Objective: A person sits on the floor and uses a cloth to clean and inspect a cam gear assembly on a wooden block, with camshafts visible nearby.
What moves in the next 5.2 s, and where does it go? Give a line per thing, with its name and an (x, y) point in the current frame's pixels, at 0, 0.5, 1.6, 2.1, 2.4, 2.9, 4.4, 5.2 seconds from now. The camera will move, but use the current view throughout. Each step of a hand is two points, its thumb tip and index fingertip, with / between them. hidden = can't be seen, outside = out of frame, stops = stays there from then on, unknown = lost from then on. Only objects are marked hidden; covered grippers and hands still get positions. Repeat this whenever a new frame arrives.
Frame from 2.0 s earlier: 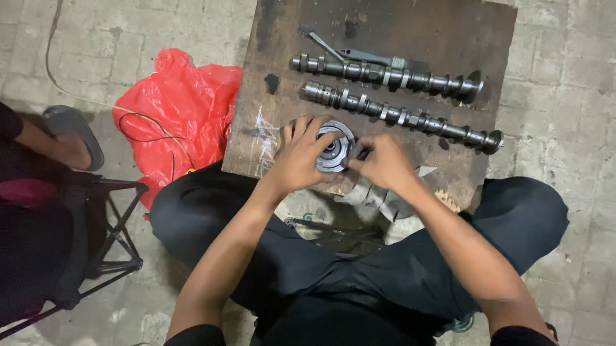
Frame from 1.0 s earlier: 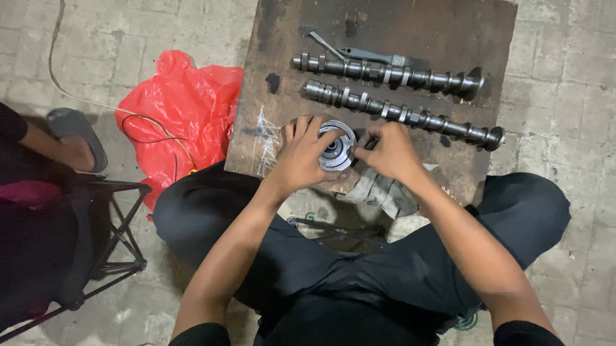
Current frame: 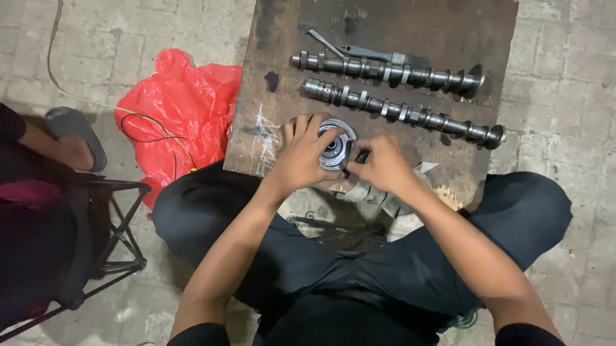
small dark abrasive cloth piece: (356, 156) (352, 159) (365, 146) (357, 154) (358, 153) (354, 153) (353, 155) (358, 148)
left hand: (340, 175)/(342, 133) (339, 178)/(344, 134) (338, 168)/(346, 135) (349, 160)/(345, 141) (348, 141)/(342, 131) (343, 133)/(338, 128) stops
right hand: (350, 171)/(360, 162) (346, 172)/(356, 167) (360, 156)/(364, 155) (352, 164)/(359, 162) (354, 162)/(363, 165) (353, 163)/(364, 165) (350, 163)/(363, 166) (356, 156)/(362, 157)

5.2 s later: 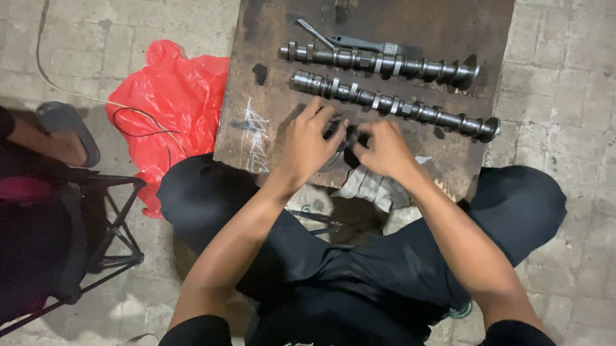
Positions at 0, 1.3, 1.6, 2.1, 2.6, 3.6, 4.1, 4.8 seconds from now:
small dark abrasive cloth piece: (357, 140) (352, 150) (353, 145) (357, 143) (356, 143) (360, 137) (357, 140) (350, 162)
left hand: (343, 123)/(338, 119) (342, 122)/(337, 122) (336, 116)/(338, 116) (330, 107)/(338, 107) (332, 111)/(327, 115) (338, 119)/(343, 109) (339, 114)/(346, 123) (332, 110)/(341, 120)
right hand: (355, 149)/(361, 150) (349, 160)/(361, 160) (351, 155)/(357, 152) (355, 152)/(359, 151) (351, 150)/(356, 149) (354, 139)/(355, 137) (353, 144)/(352, 145) (349, 157)/(346, 155)

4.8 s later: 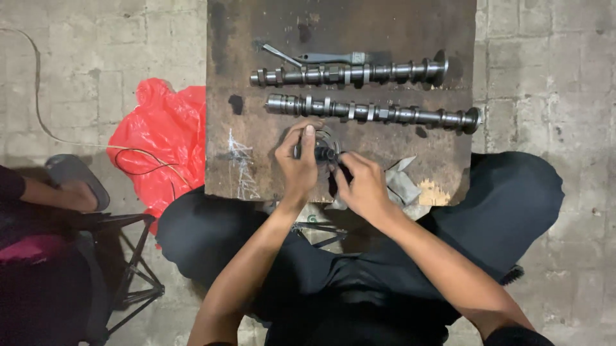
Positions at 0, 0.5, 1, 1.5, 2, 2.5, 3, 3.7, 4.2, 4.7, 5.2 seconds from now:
small dark abrasive cloth piece: (341, 172) (344, 157) (338, 174) (346, 165) (338, 177) (341, 175) (349, 159) stops
left hand: (310, 126)/(321, 134) (294, 128)/(321, 134) (289, 129)/(321, 130) (290, 136)/(321, 130) (288, 141)/(321, 137) (288, 144)/(325, 134) (309, 134)/(324, 131) (321, 129)/(323, 132) (320, 128)/(323, 132) (322, 130)/(323, 132) (344, 152)/(320, 137)
right hand: (338, 167)/(335, 165) (342, 155)/(342, 149) (335, 171)/(332, 166) (340, 162)/(338, 160) (333, 172)/(330, 171) (333, 172)/(332, 173) (343, 160)/(345, 164) (346, 158)/(348, 161) stops

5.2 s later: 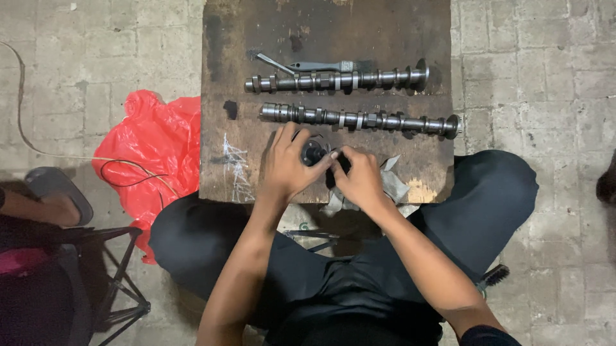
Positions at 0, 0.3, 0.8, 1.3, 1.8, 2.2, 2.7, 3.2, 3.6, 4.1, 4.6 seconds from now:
small dark abrasive cloth piece: (340, 162) (338, 163) (338, 162) (337, 161) (337, 160) (337, 158) (340, 154) (341, 152) (341, 149) (339, 151) (341, 146)
left hand: (334, 155)/(310, 142) (329, 154)/(312, 138) (327, 155)/(310, 126) (323, 153)/(308, 126) (322, 151)/(308, 126) (323, 147)/(307, 127) (325, 146)/(307, 130) (327, 142)/(306, 134) (327, 142)/(307, 133) (321, 141)/(306, 133) (321, 139)/(304, 134)
right hand: (335, 160)/(338, 168) (332, 157)/(337, 166) (334, 163)/(338, 168) (333, 160)/(337, 167) (332, 160)/(336, 163) (327, 162)/(332, 157) (332, 159)/(334, 151) (332, 154)/(342, 141) (336, 152)/(335, 148) (330, 164)/(339, 158) (327, 158)/(338, 152)

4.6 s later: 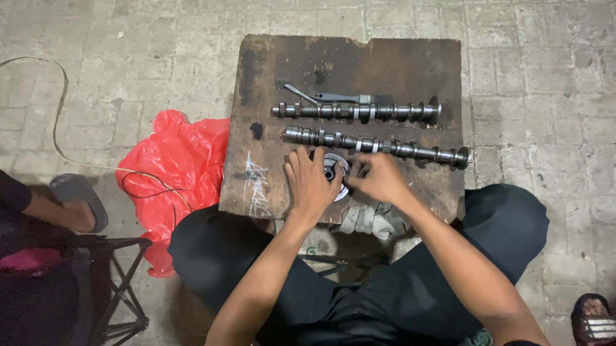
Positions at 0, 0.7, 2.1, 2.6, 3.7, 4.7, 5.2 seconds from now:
left hand: (339, 164)/(323, 159) (327, 159)/(322, 161) (338, 172)/(331, 166) (337, 170)/(332, 166) (335, 169)/(332, 167) (345, 187)/(343, 177) (340, 172)/(344, 168)
right hand: (344, 182)/(354, 178) (351, 182)/(358, 178) (348, 190)/(355, 188) (349, 177)/(354, 176) (351, 188)/(350, 166) (357, 177)/(355, 178) (356, 174)/(355, 170)

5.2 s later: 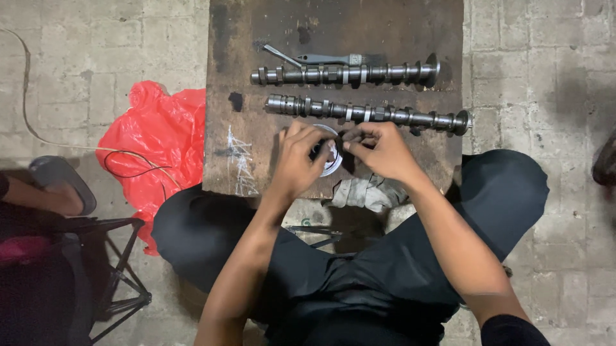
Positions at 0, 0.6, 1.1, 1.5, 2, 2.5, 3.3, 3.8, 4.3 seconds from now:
small dark abrasive cloth piece: (352, 139) (348, 143) (346, 146) (345, 147) (348, 156) (342, 163) stops
left hand: (330, 143)/(335, 139) (328, 158)/(325, 154) (333, 145)/(332, 143) (337, 151)/(336, 148) (337, 171)/(332, 130) (333, 182)/(331, 133) (332, 176)/(332, 135) stops
right hand: (348, 145)/(347, 140) (347, 153)/(343, 149) (342, 154)/(341, 147) (345, 158)/(344, 141) (345, 157)/(345, 153) (338, 167)/(340, 164) stops

